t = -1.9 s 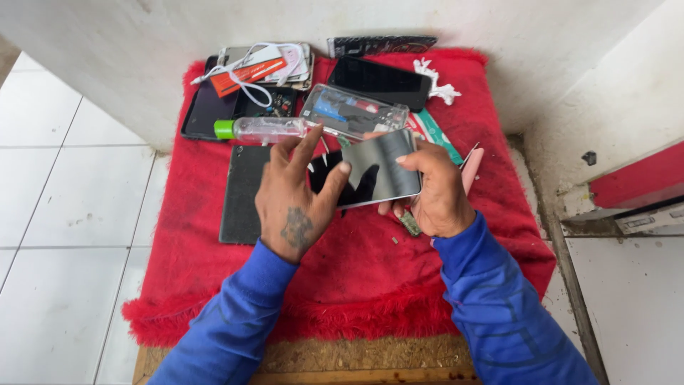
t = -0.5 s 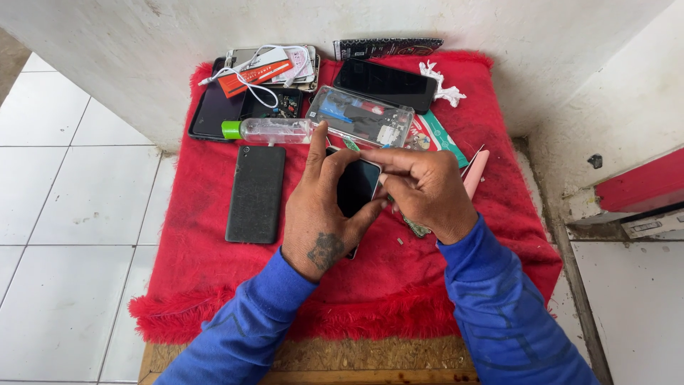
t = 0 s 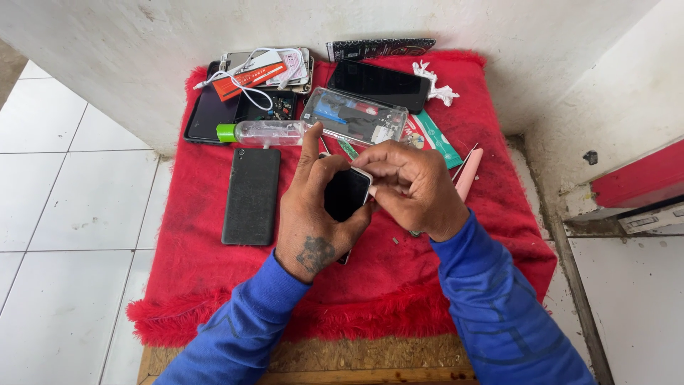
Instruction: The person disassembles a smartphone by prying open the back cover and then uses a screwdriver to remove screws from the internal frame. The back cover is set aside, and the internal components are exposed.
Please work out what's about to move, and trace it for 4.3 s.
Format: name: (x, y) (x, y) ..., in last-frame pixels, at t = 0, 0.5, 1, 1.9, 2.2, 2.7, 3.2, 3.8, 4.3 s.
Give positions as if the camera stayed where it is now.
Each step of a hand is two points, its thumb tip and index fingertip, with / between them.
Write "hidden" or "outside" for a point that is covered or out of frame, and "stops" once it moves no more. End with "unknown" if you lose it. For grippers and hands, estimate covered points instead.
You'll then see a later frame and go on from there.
black smartphone body: (344, 199) (346, 204) (320, 192) (300, 201) (300, 200) (287, 197) (262, 188) (263, 187) (296, 194)
white phone back cover: (366, 192) (368, 189) (360, 200) (411, 138) (426, 166) (404, 173) (343, 195) (326, 160) (326, 160)
left hand: (371, 203)/(351, 165) (369, 204)/(355, 169) (347, 182)/(301, 134) (287, 161)/(294, 125) (288, 159)/(298, 121) (270, 157)/(283, 111) (233, 147)/(242, 97) (238, 146)/(244, 100) (276, 153)/(289, 113)
right hand: (376, 188)/(358, 163) (383, 185)/(361, 150) (396, 169)/(379, 143) (464, 123)/(468, 108) (456, 126)/(460, 109) (436, 136)/(436, 118) (372, 152)/(368, 144) (342, 163)/(340, 126) (401, 134)/(392, 136)

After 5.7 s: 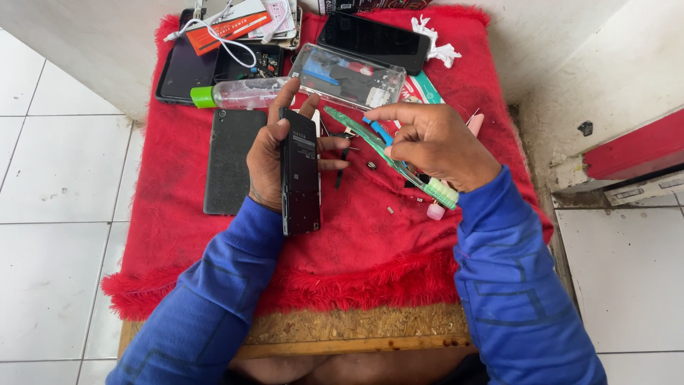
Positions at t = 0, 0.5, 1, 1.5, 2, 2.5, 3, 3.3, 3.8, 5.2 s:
black smartphone body: (300, 172) (302, 173) (302, 173) (300, 172) (302, 173) (304, 175) (306, 178) (307, 179) (307, 179) (307, 201)
green toothbrush: (390, 155) (421, 129) (405, 134) (407, 134) (401, 135) (400, 133) (394, 135) (390, 137) (387, 135) (398, 121)
blue precision screwdriver: (385, 137) (385, 137) (385, 137) (385, 137) (385, 137) (385, 137) (385, 137) (375, 149) (379, 147) (403, 153)
left hand: (287, 127)/(296, 81) (287, 128)/(295, 80) (289, 128)/(295, 80) (285, 126)/(290, 79) (287, 126)/(290, 80) (292, 130)/(294, 82) (296, 132)/(296, 85) (299, 134)/(299, 87) (298, 134)/(300, 88) (331, 162)/(368, 117)
right hand: (390, 153)/(365, 120) (424, 124)/(418, 79) (425, 135)/(412, 88) (416, 113)/(406, 104) (421, 112)/(413, 101) (425, 86)/(409, 112) (415, 157)/(392, 146) (395, 166)/(378, 108) (404, 171)/(374, 106) (407, 156)/(380, 106)

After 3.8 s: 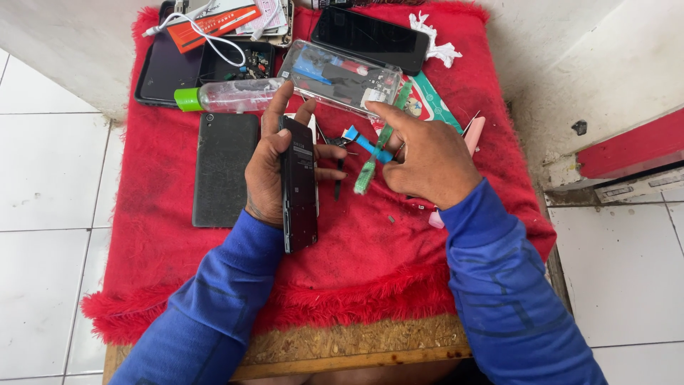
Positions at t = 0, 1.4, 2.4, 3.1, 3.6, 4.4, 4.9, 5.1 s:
black smartphone body: (299, 184) (300, 209) (338, 214) (358, 232) (369, 234) stops
green toothbrush: (384, 137) (395, 123) (372, 131) stops
blue precision screwdriver: (378, 153) (404, 159) (408, 105) (419, 100) (429, 110) (414, 118) (407, 125) (406, 125)
small black plastic phone part: hidden hidden (418, 158) (414, 159) (407, 168) (403, 183) (395, 181) (396, 182)
left hand: (289, 137)/(289, 86) (325, 168)/(363, 117) (335, 163)/(367, 120) (364, 184)/(372, 155) (366, 195)/(375, 158) (381, 188)/(385, 188) (374, 183)/(375, 189) (376, 182)/(375, 189)
right hand: (400, 174)/(368, 106) (403, 158)/(374, 105) (407, 109)/(411, 60) (425, 110)/(423, 61) (432, 106)/(424, 59) (410, 123)/(398, 63) (397, 131)/(386, 72) (397, 133)/(384, 74)

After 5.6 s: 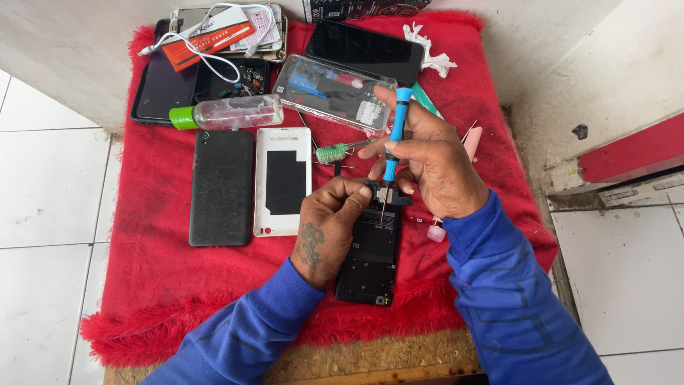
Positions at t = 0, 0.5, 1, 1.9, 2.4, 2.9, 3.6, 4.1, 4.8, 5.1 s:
black smartphone body: (370, 248) (368, 247) (368, 249) (375, 262) (372, 266) (374, 261) (374, 252) stops
blue precision screwdriver: (395, 143) (400, 146) (390, 157) (436, 129) (426, 133) (427, 132) (423, 134) (438, 127) (427, 135) (434, 129)
small black plastic phone part: (386, 195) (389, 195) (398, 206) (408, 168) (394, 171) (393, 170) (400, 176) (409, 168) (402, 180) (408, 174)
left hand: (368, 191)/(370, 200) (370, 190)/(375, 183) (359, 186)/(372, 167) (364, 219)/(367, 157) (359, 225)/(364, 150) (362, 223)/(342, 138) (359, 216)/(314, 137) (371, 234)/(362, 143) (373, 208)/(369, 169) (375, 225)/(369, 180)
right hand: (389, 144)/(376, 90) (393, 133)/(390, 84) (393, 131)/(371, 96) (448, 107)/(464, 66) (436, 113)/(467, 65) (438, 116)/(472, 64) (430, 114)/(451, 71) (449, 107)/(483, 57) (433, 117)/(463, 51) (443, 108)/(472, 47)

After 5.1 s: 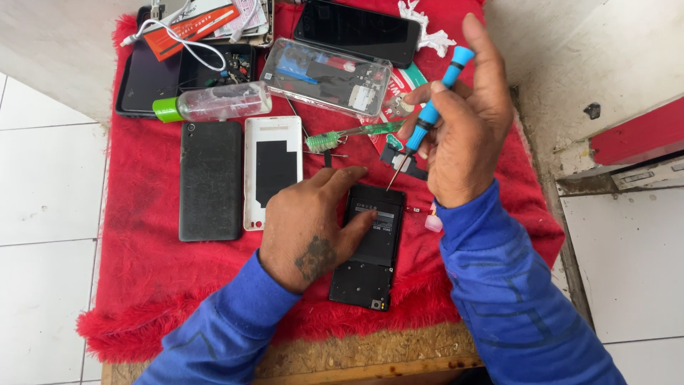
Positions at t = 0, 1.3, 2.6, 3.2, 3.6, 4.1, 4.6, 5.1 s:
black smartphone body: (368, 247) (375, 240) (359, 186) (366, 194) (369, 200) (376, 205) stops
blue precision screwdriver: (430, 112) (427, 106) (441, 106) (457, 106) (439, 113) (412, 87) (403, 104) (394, 108)
small black plastic phone part: (403, 163) (398, 158) (398, 154) (400, 146) (384, 144) (365, 125) (362, 125) (355, 126)
left hand: (370, 216)/(363, 169) (388, 257)/(375, 156) (352, 170)/(358, 146) (351, 167)/(368, 156) (359, 176)/(364, 140) (368, 186)/(352, 130) (369, 191)/(352, 130) (370, 192)/(353, 130)
right hand: (438, 90)/(469, 19) (430, 84)/(456, 27) (450, 81)/(524, 0) (473, 80)/(554, 8) (451, 95)/(540, 18) (422, 61)/outside (407, 85)/(468, 10) (396, 95)/(446, 24)

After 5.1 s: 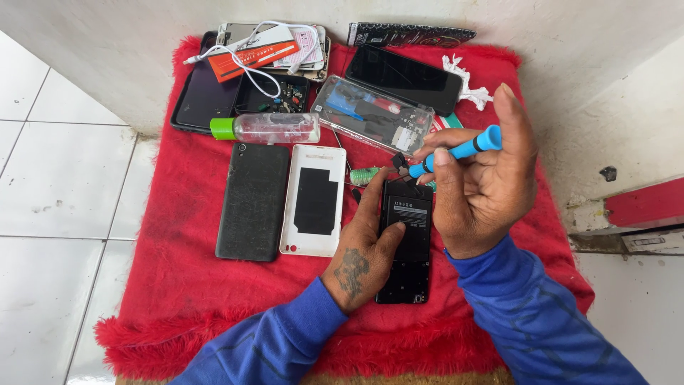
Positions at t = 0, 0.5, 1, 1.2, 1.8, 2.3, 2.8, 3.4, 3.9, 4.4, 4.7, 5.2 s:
blue precision screwdriver: (442, 157) (443, 157) (442, 157) (443, 158) (440, 160) (432, 161) (428, 159) (438, 165) (443, 169) (449, 168) (446, 166) (456, 165)
left hand: (399, 228)/(388, 168) (399, 228)/(388, 169) (399, 229)/(388, 169) (399, 228)/(389, 169) (401, 228)/(390, 170) (401, 228)/(393, 174) (402, 229)/(398, 175) (402, 226)/(398, 172) (407, 230)/(406, 175) stops
right hand: (444, 145)/(502, 94) (446, 145)/(502, 95) (442, 147)/(499, 97) (445, 147)/(504, 96) (440, 151)/(489, 104) (432, 147)/(453, 115) (430, 146)/(447, 102) (447, 151)/(470, 117) (453, 163)/(479, 120) (459, 163)/(516, 102) (457, 165)/(510, 103) (465, 153)/(519, 102)

